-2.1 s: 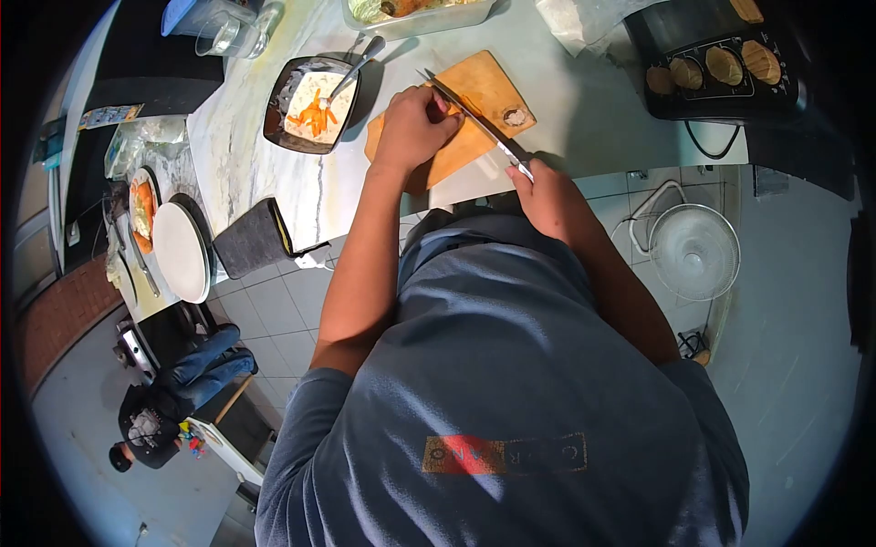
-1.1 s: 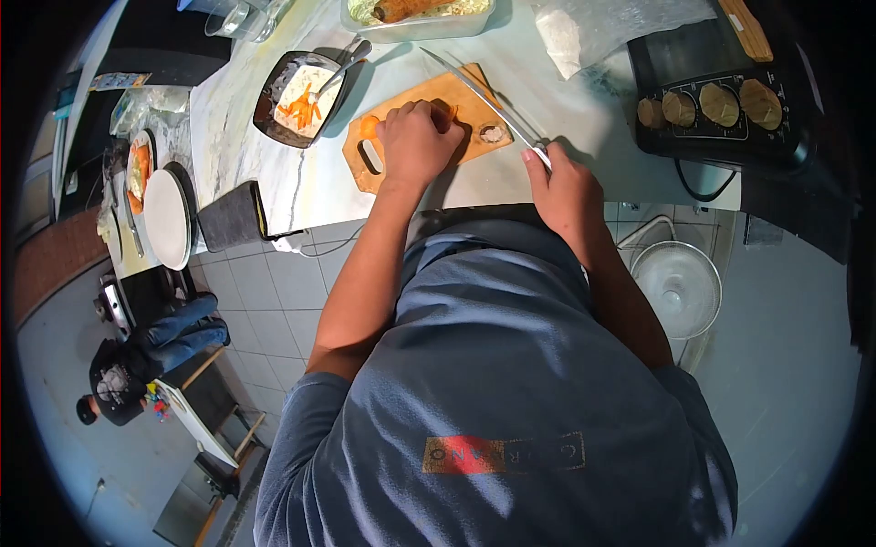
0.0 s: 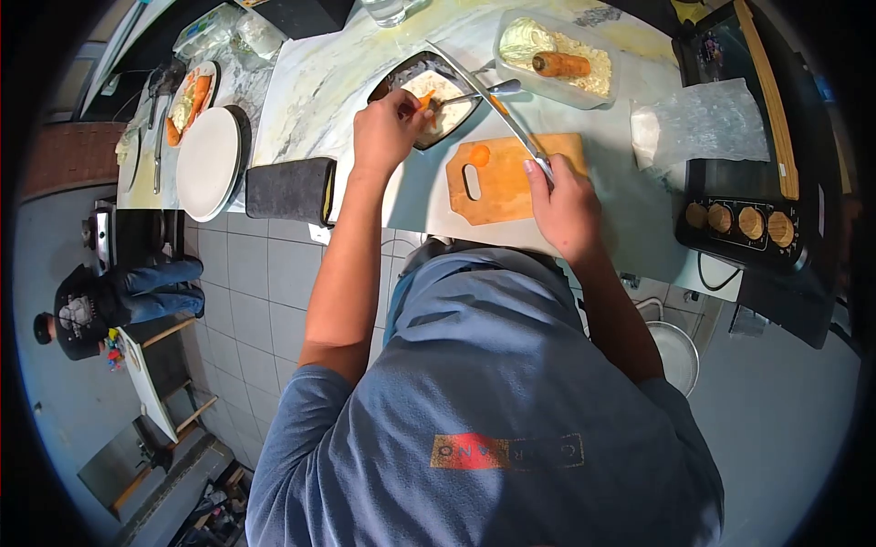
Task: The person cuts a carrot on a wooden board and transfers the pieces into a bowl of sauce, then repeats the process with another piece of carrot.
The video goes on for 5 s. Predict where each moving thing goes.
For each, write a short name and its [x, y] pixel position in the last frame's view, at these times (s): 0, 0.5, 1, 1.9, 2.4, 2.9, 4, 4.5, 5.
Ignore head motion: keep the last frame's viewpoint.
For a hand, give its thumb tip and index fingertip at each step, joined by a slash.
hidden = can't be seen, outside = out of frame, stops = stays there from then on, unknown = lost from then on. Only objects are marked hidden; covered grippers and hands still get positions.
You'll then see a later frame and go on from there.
long kitchen knife: [502, 111] [465, 125] [445, 122] [562, 156] [579, 177] [567, 183] [548, 179] stops
carrot slice: [479, 155] [479, 155] [479, 153] [479, 151] [477, 153] [527, 168] [532, 174] stops
left hand: [425, 113]/[413, 109] [420, 105]/[395, 103] [406, 86]/[383, 89] [482, 159]/[479, 144] [490, 157]/[483, 151] [534, 170]/[522, 173] [535, 172]/[527, 178] [550, 160]/[531, 180] [551, 157]/[532, 179]
right hand: [527, 165]/[544, 173] [488, 153]/[510, 155] [475, 158]/[498, 158] [575, 215]/[589, 218] [596, 232]/[608, 230] [583, 228]/[585, 238] [556, 221]/[558, 234] stops

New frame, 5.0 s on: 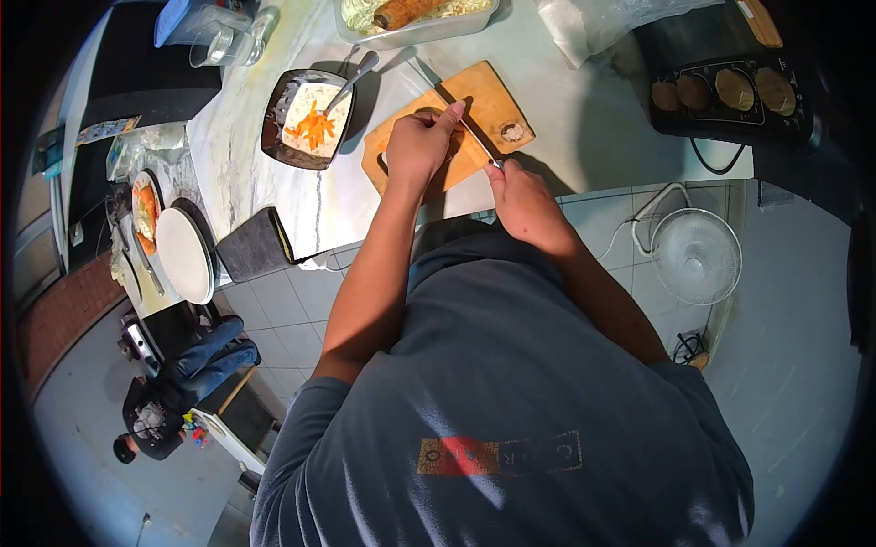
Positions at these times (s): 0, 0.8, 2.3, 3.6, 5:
long kitchen knife: [469, 129] [487, 133] [464, 130] stops
left hand: [460, 104]/[454, 135] [455, 125]/[448, 134] [453, 123]/[451, 134] [447, 106]/[453, 133] [450, 125]/[446, 130]
right hand: [490, 168]/[505, 180] [507, 181]/[524, 191] [484, 170]/[501, 181] stops

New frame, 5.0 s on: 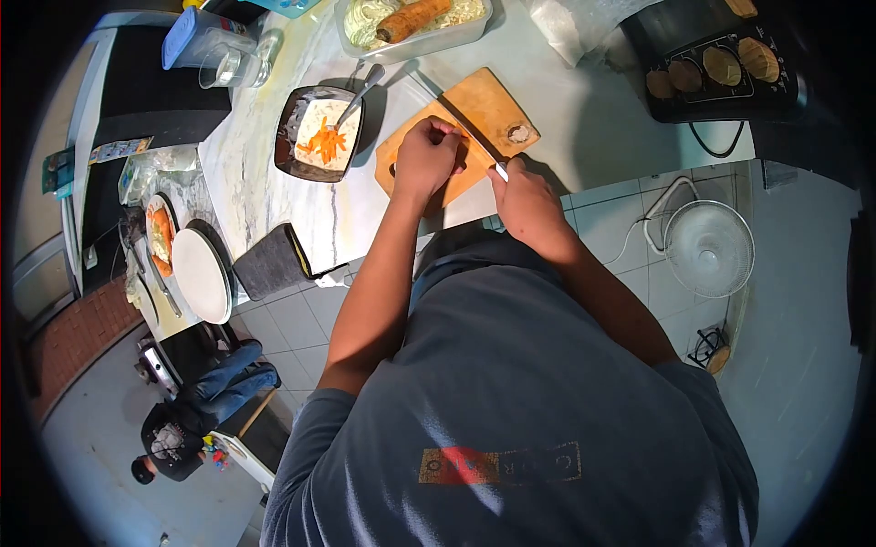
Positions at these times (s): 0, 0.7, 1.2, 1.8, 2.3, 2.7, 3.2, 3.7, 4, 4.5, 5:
left hand: [457, 132]/[453, 137] [441, 115]/[452, 135] [456, 111]/[454, 136] [455, 111]/[454, 138] [457, 112]/[454, 138] [458, 112]/[455, 139] [457, 132]/[454, 142] [445, 127]/[452, 141] [434, 109]/[451, 141] [446, 106]/[453, 138] [447, 107]/[453, 139]

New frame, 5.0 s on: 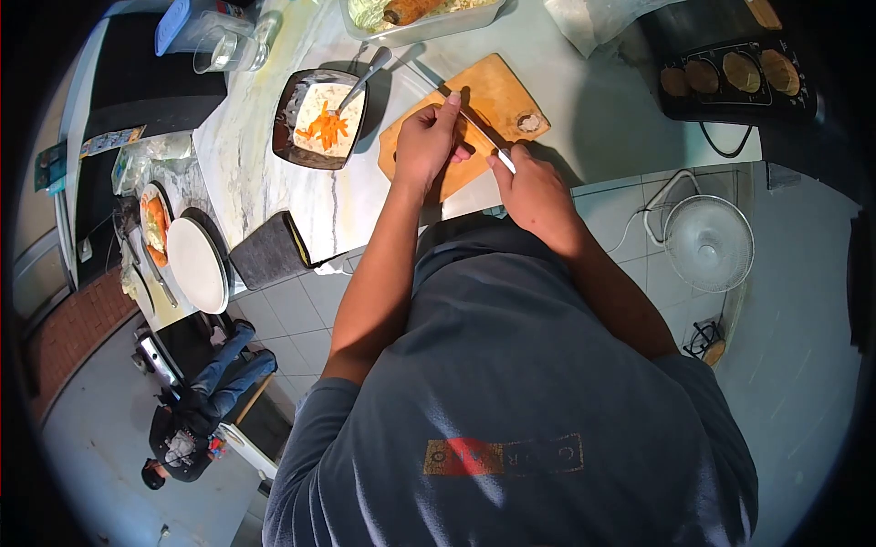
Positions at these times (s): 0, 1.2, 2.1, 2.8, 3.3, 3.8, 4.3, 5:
long kitchen knife: [476, 126] [473, 125] [491, 119] [499, 135] [498, 141] [495, 139] [523, 102] [527, 95]
carrot slice: [463, 130] [460, 129] [467, 121] [480, 121] [482, 111] [470, 107] [474, 116] [483, 119]
left hand: [456, 94]/[461, 126] [457, 95]/[457, 126] [468, 125]/[458, 130] [477, 125]/[436, 121] [484, 116]/[442, 110] [460, 104]/[423, 108] [468, 130]/[462, 105] [482, 124]/[475, 115]
right hand: [494, 159]/[513, 168] [495, 159]/[513, 162] [520, 166]/[538, 174] [526, 162]/[548, 160] [525, 164]/[547, 161] [532, 166]/[554, 162] [560, 140]/[576, 149] [568, 129]/[581, 137]

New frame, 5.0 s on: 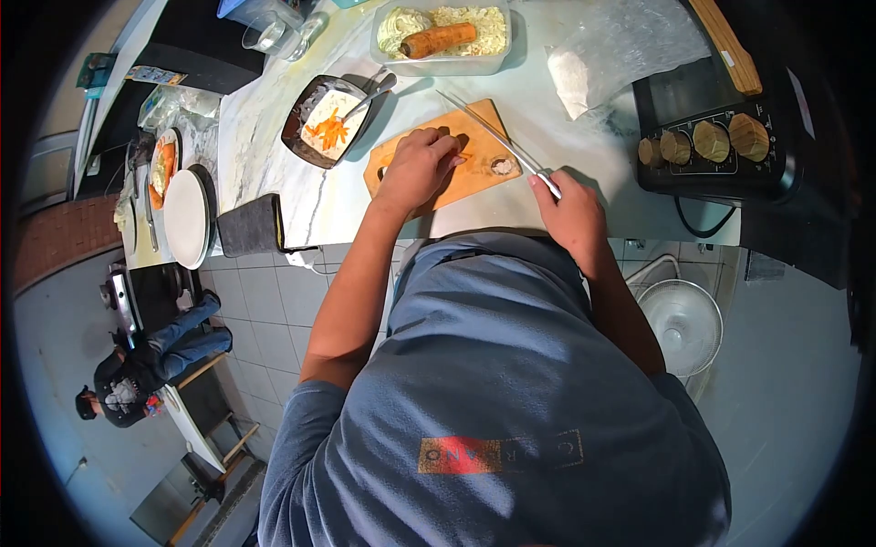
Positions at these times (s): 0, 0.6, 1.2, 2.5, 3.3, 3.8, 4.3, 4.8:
long kitchen knife: [505, 142] [504, 148] [508, 152] [512, 153] [505, 146] [489, 143] [484, 146] [502, 155]
carrot slice: [461, 156] [458, 152] [458, 148] [457, 150] [455, 137] [332, 122] [328, 129] [328, 129]
left hand: [460, 160]/[456, 151] [452, 158]/[451, 148] [453, 153]/[449, 144] [447, 153]/[449, 143] [448, 148]/[440, 138] [334, 128]/[329, 123] [387, 164]/[379, 156] [393, 159]/[384, 158]
right hand: [534, 179]/[548, 189] [534, 183]/[548, 192] [533, 192]/[548, 199] [531, 199]/[544, 208] [525, 190]/[539, 200] [520, 190]/[532, 199] [510, 191]/[525, 201] [526, 199]/[538, 208]

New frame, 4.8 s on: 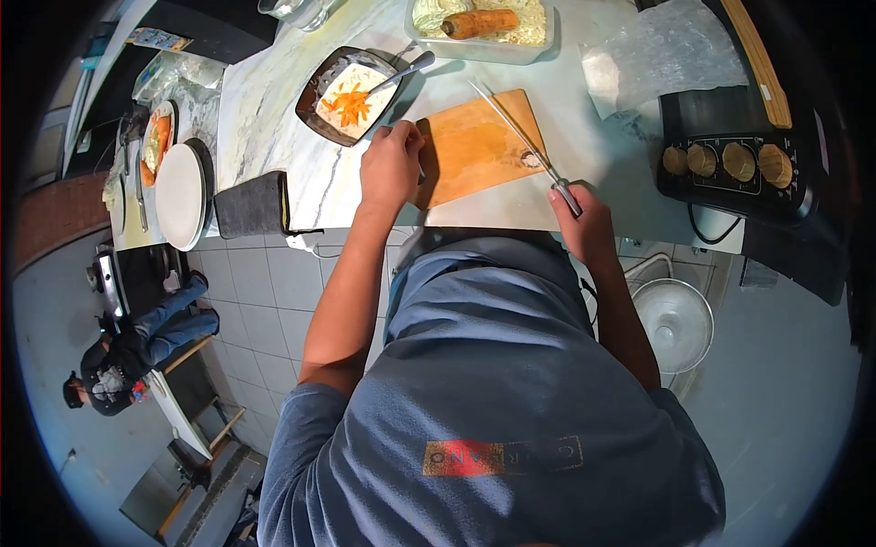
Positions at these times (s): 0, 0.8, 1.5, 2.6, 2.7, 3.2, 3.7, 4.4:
long kitchen knife: [532, 148] [508, 153] [497, 150] stops
carrot slice: [415, 138] [477, 143] [485, 148] [483, 148] [482, 148] [477, 146] [484, 149] [476, 146]
left hand: [420, 142]/[409, 139] [475, 145]/[465, 145] [480, 143]/[472, 146] [489, 126]/[470, 146] [492, 126]/[472, 147] [480, 124]/[466, 138] [481, 150]/[469, 148] [474, 121]/[468, 142]
right hand: [554, 194]/[564, 204] [529, 195]/[532, 212] [512, 189]/[519, 204] [507, 187]/[514, 204] [506, 186]/[513, 204] [504, 186]/[511, 203] [511, 194]/[520, 211] [503, 187]/[512, 206]

